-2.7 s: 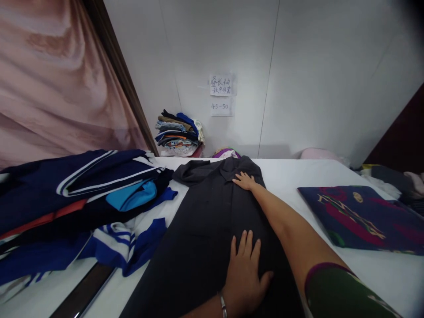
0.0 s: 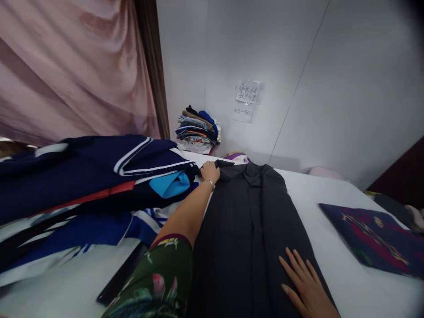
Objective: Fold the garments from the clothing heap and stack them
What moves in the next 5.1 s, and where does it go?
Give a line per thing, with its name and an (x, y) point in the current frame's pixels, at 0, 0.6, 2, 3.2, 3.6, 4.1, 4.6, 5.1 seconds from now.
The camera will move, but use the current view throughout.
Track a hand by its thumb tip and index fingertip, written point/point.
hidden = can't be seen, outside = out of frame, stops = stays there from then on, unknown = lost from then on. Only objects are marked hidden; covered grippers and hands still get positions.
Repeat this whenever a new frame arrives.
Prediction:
dark gray jacket: (245, 228) (248, 228) (261, 258) (286, 249) (284, 247) (290, 236) (282, 227) (274, 228)
right hand: (284, 285)/(278, 258) (284, 287)/(279, 258) (277, 180)/(277, 184) unknown

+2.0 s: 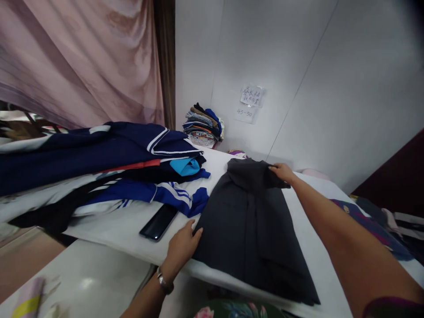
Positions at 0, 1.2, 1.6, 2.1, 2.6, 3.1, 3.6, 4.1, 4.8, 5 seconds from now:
dark gray jacket: (252, 219) (270, 214) (270, 215) (274, 203) (269, 199) (264, 206) (264, 204) (263, 204) (267, 214) (269, 215)
left hand: (199, 229)/(196, 222) (275, 218)/(271, 225) (260, 178)/(257, 174) unknown

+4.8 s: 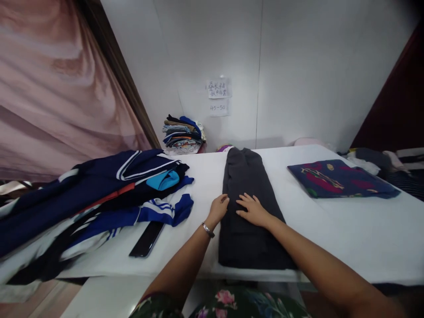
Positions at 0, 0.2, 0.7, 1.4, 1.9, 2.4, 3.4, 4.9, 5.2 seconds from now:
dark gray jacket: (249, 200) (250, 200) (250, 203) (250, 205) (249, 201) (248, 201) (247, 200) (246, 202) (231, 208)
left hand: (228, 198)/(228, 195) (233, 205)/(229, 198) (232, 213)/(228, 204) (229, 218)/(230, 206) (230, 222)/(234, 210) (230, 223)/(235, 212) (230, 223)/(235, 212) (229, 208)/(225, 198) (208, 216)/(205, 206)
right hand: (238, 215)/(236, 203) (244, 234)/(240, 221) (243, 257)/(238, 236) (227, 174)/(226, 166) (233, 172)/(236, 168) (225, 163)/(229, 160) (224, 166)/(226, 165) (267, 219)/(265, 218) (246, 239)/(245, 237)

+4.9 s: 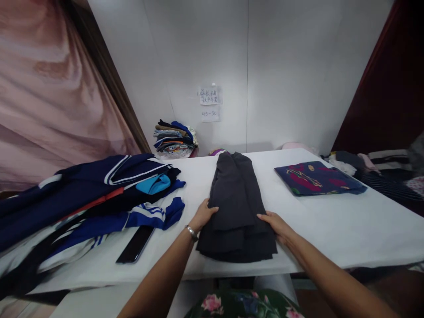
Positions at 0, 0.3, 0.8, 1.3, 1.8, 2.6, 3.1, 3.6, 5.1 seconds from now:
dark gray jacket: (235, 201) (221, 208) (220, 204) (220, 204) (222, 205) (222, 207) (220, 207) (221, 208) (214, 182)
left hand: (219, 208)/(215, 200) (200, 218)/(196, 208) (234, 237)/(231, 222) (238, 250)/(231, 232) (228, 243)/(226, 242) (231, 238)/(229, 240) (184, 242)/(180, 233) (191, 226)/(188, 232) (159, 152)/(182, 164)
right hand: (254, 216)/(252, 216) (235, 235)/(234, 235) (252, 181)/(253, 180) (244, 166)/(245, 168) (244, 170)/(246, 169) (237, 185)/(238, 180) (231, 208)/(226, 199) (255, 228)/(237, 218) (227, 189)/(223, 190)

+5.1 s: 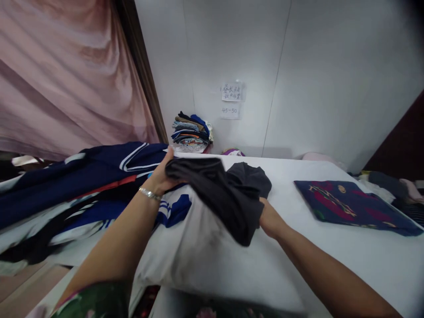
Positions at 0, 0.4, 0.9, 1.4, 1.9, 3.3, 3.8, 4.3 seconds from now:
dark gray jacket: (229, 190) (244, 186) (245, 187) (244, 187) (243, 217) (244, 217) (242, 215) (241, 214)
left hand: (174, 147)/(196, 163) (231, 160)/(229, 166) (226, 177)/(224, 183) (220, 189)/(225, 194) (216, 193)/(212, 190) (245, 252)/(246, 221) (259, 258)/(254, 222) (251, 243)/(254, 223)
right hand: (243, 202)/(237, 200) (263, 177)/(257, 180) (259, 180)/(257, 180) (267, 176)/(268, 177) (263, 244)/(258, 242) (277, 201)/(278, 187) (280, 197)/(282, 186) (299, 237)/(297, 230)

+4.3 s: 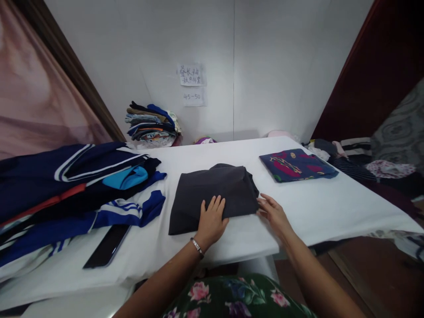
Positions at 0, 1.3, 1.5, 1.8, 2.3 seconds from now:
left hand: (226, 216)/(226, 200) (213, 187)/(215, 189) (212, 187)/(214, 188) (215, 188)/(218, 190) (215, 188)/(218, 189)
right hand: (261, 200)/(261, 195) (247, 182)/(247, 174) (246, 180)/(247, 171) (248, 184)/(252, 171) (247, 190)/(248, 189)

